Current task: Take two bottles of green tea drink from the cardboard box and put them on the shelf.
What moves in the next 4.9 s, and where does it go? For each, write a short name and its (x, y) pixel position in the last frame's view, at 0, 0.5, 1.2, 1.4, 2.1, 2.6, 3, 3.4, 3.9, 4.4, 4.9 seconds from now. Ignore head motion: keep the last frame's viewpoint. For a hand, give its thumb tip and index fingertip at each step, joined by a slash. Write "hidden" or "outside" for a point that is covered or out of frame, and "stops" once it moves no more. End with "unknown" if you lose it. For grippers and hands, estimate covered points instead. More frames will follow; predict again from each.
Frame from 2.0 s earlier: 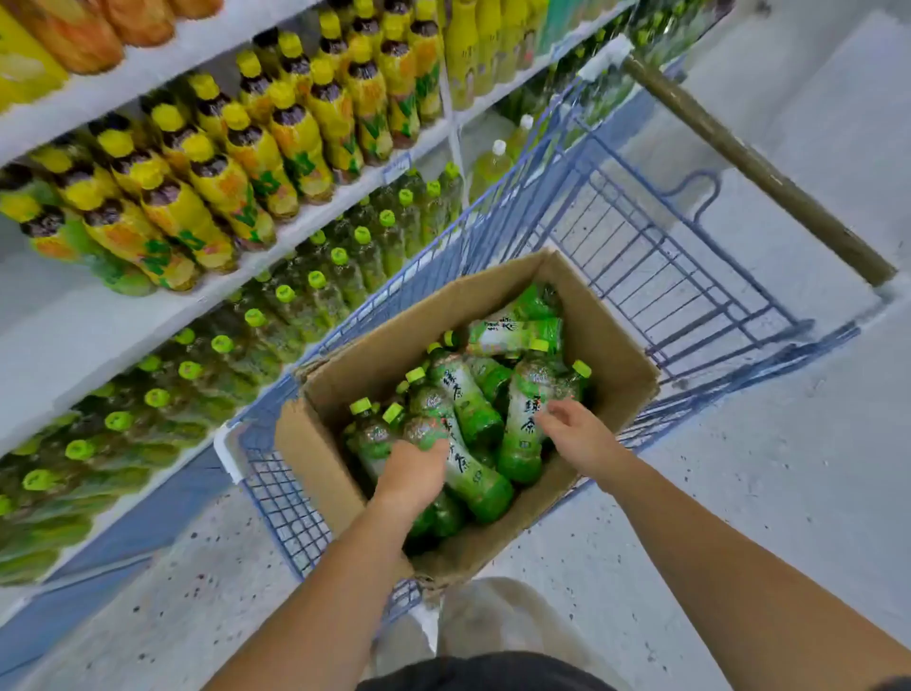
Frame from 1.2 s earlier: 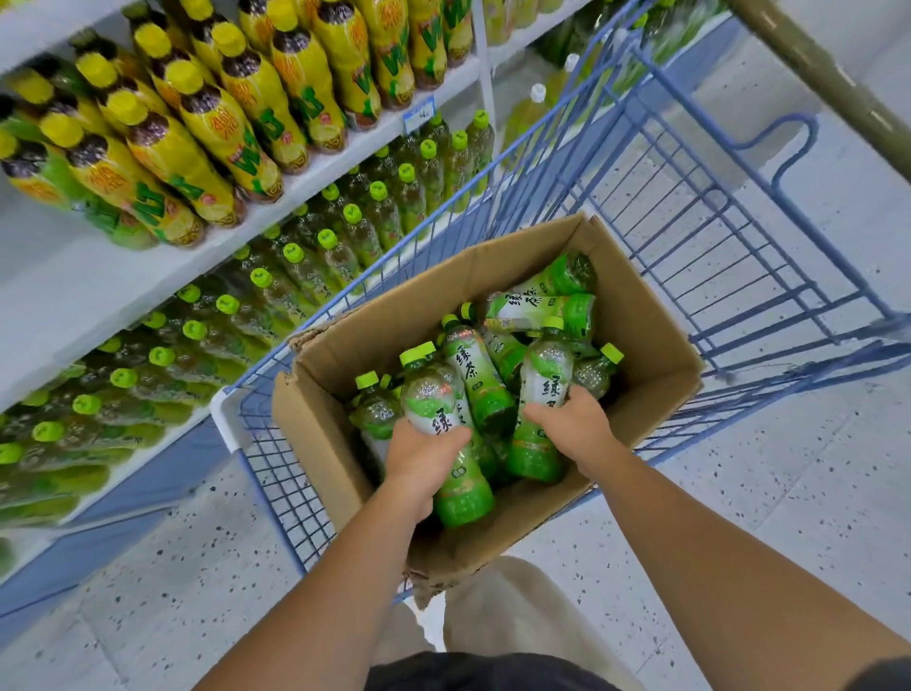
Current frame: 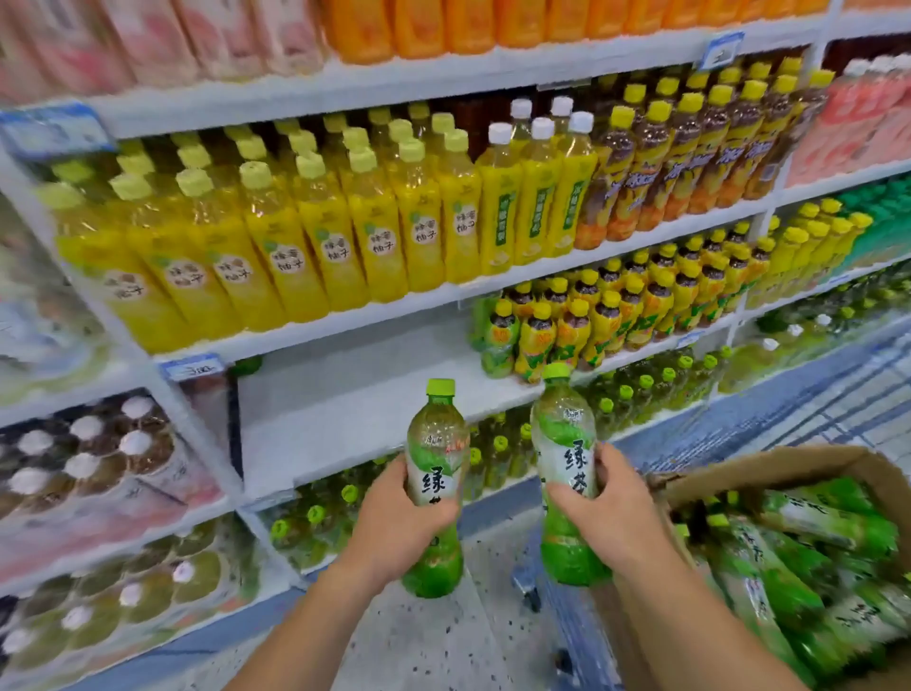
green tea bottle: (436, 487) (302, 425) (289, 438) (295, 445) (279, 398) (267, 347) (266, 342) (265, 342) (273, 351) stops
green tea bottle: (567, 474) (396, 412) (346, 414) (345, 422) (323, 376) (301, 336) (297, 330) (296, 332) (303, 342) stops
left hand: (458, 504)/(445, 476) (327, 440)/(312, 418) (307, 425)/(292, 409) (313, 427)/(297, 410) (306, 402)/(288, 389) (289, 355)/(268, 349) (284, 344)/(266, 342) (287, 346)/(271, 343) (276, 359)/(270, 354) (290, 386)/(286, 378) (301, 431)/(301, 422)
right hand: (548, 485)/(569, 469) (388, 428)/(400, 406) (338, 414)/(349, 397) (337, 418)/(347, 401) (327, 389)/(330, 368) (310, 349)/(312, 330) (306, 343)/(309, 324) (303, 342)/(306, 327) (311, 342)/(316, 333) (330, 374)/(334, 360) (376, 416)/(377, 406)

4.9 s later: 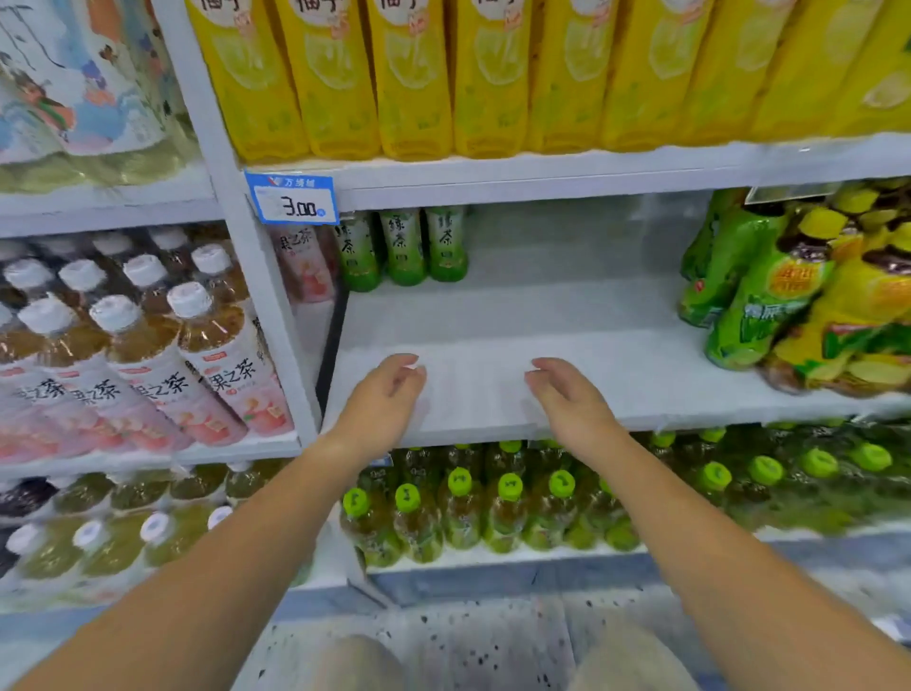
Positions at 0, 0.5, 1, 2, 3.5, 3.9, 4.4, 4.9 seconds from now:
left hand: (420, 365)/(420, 356) (592, 404)/(574, 398) outside unknown
right hand: (534, 373)/(532, 362) (786, 458)/(769, 448) outside unknown

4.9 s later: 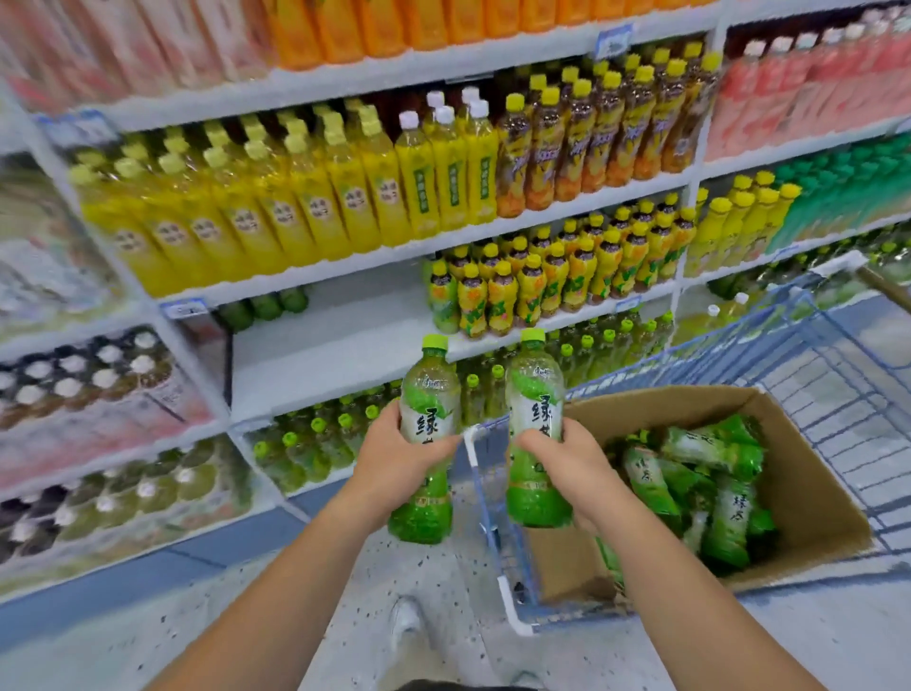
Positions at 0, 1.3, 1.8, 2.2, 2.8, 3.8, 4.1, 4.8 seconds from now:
green tea bottle: (426, 439) (261, 349) (294, 327) (299, 327) (304, 303) (302, 276) (303, 277) (304, 293)
green tea bottle: (537, 429) (345, 360) (362, 316) (363, 319) (353, 293) (338, 257) (338, 256) (340, 285)
left hand: (460, 438)/(435, 410) (294, 355)/(278, 338) (323, 334)/(300, 316) (331, 342)/(303, 320) (327, 331)/(312, 318) (323, 296)/(316, 307) (323, 297)/(316, 308) (320, 303)/(312, 303)
right hand: (516, 435)/(521, 429) (335, 373)/(343, 359) (351, 341)/(357, 324) (353, 348)/(358, 327) (349, 328)/(352, 311) (340, 290)/(343, 276) (338, 289)/(343, 274) (339, 293)/(344, 292)

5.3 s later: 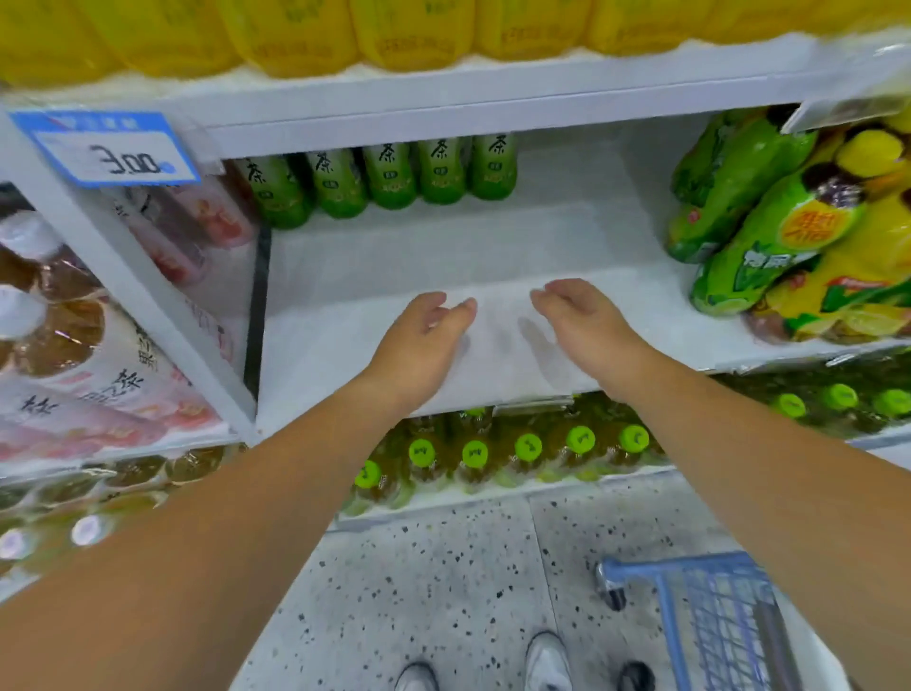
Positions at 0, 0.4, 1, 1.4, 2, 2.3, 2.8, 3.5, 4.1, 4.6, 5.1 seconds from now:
left hand: (470, 296)/(448, 289) (482, 425)/(455, 392) unknown
right hand: (537, 291)/(544, 288) (580, 425)/(587, 405) outside unknown

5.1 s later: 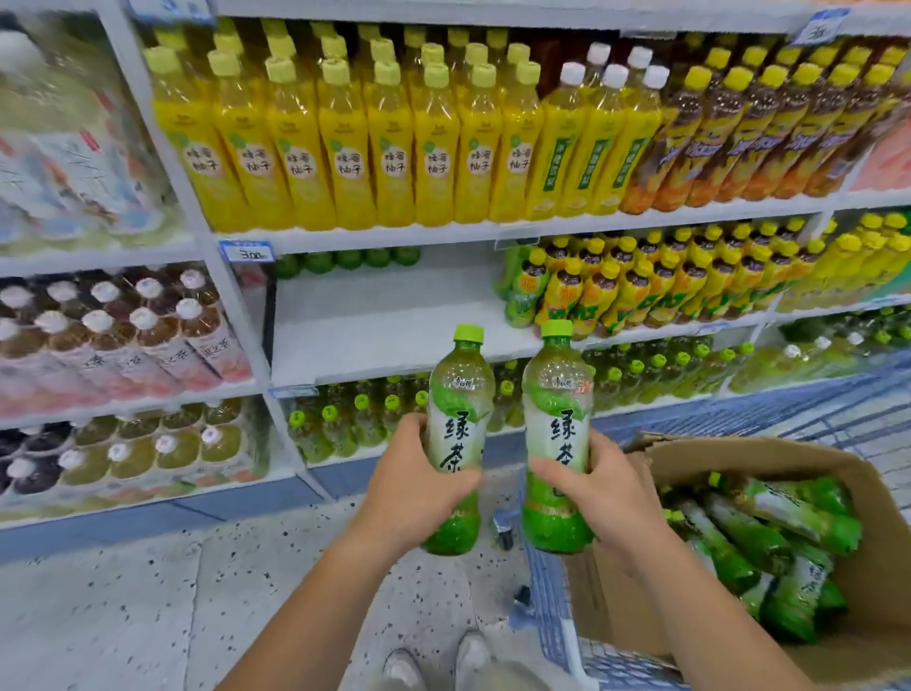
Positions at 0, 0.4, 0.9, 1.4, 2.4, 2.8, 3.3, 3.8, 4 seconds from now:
green tea bottle: (457, 440) (417, 377) (422, 325) (427, 282) (431, 257) (434, 237) (437, 231) stops
green tea bottle: (557, 437) (489, 375) (487, 331) (475, 289) (474, 259) (473, 239) (469, 232) stops
left hand: (482, 470)/(450, 425) (436, 406)/(414, 377) (436, 346)/(422, 328) (440, 308)/(424, 286) (439, 295)/(423, 278) (444, 268)/(424, 259) (444, 256)/(425, 250) stops
right hand: (528, 463)/(543, 436) (471, 390)/(481, 370) (470, 342)/(478, 325) (456, 311)/(471, 287) (456, 297)/(469, 280) (459, 269)/(472, 256) (459, 258)/(470, 244) stops

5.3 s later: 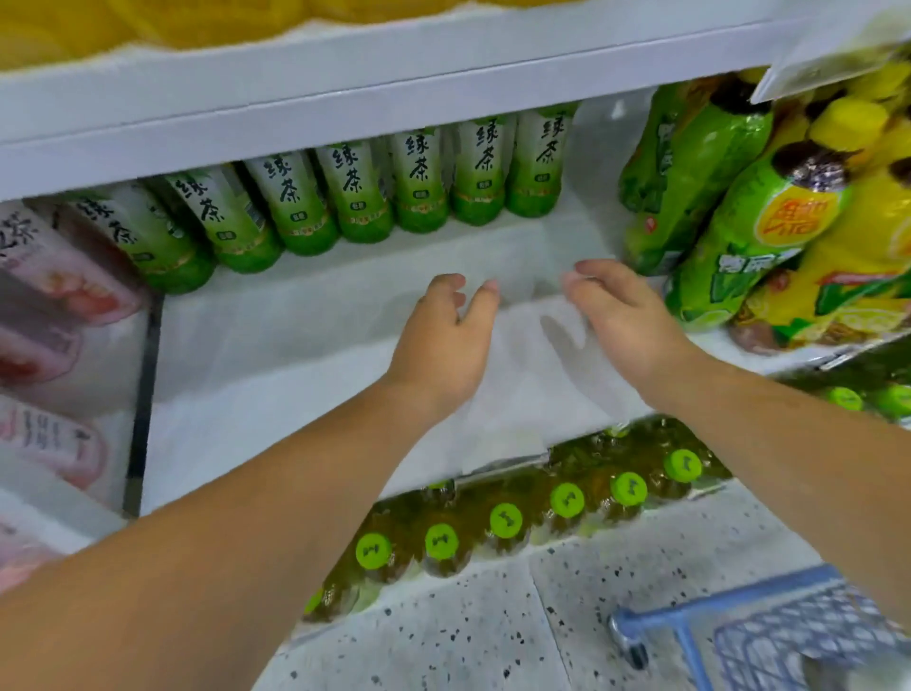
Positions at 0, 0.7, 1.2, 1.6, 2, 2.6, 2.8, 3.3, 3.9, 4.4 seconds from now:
left hand: (489, 283)/(468, 278) outside unknown
right hand: (568, 280)/(572, 271) outside unknown

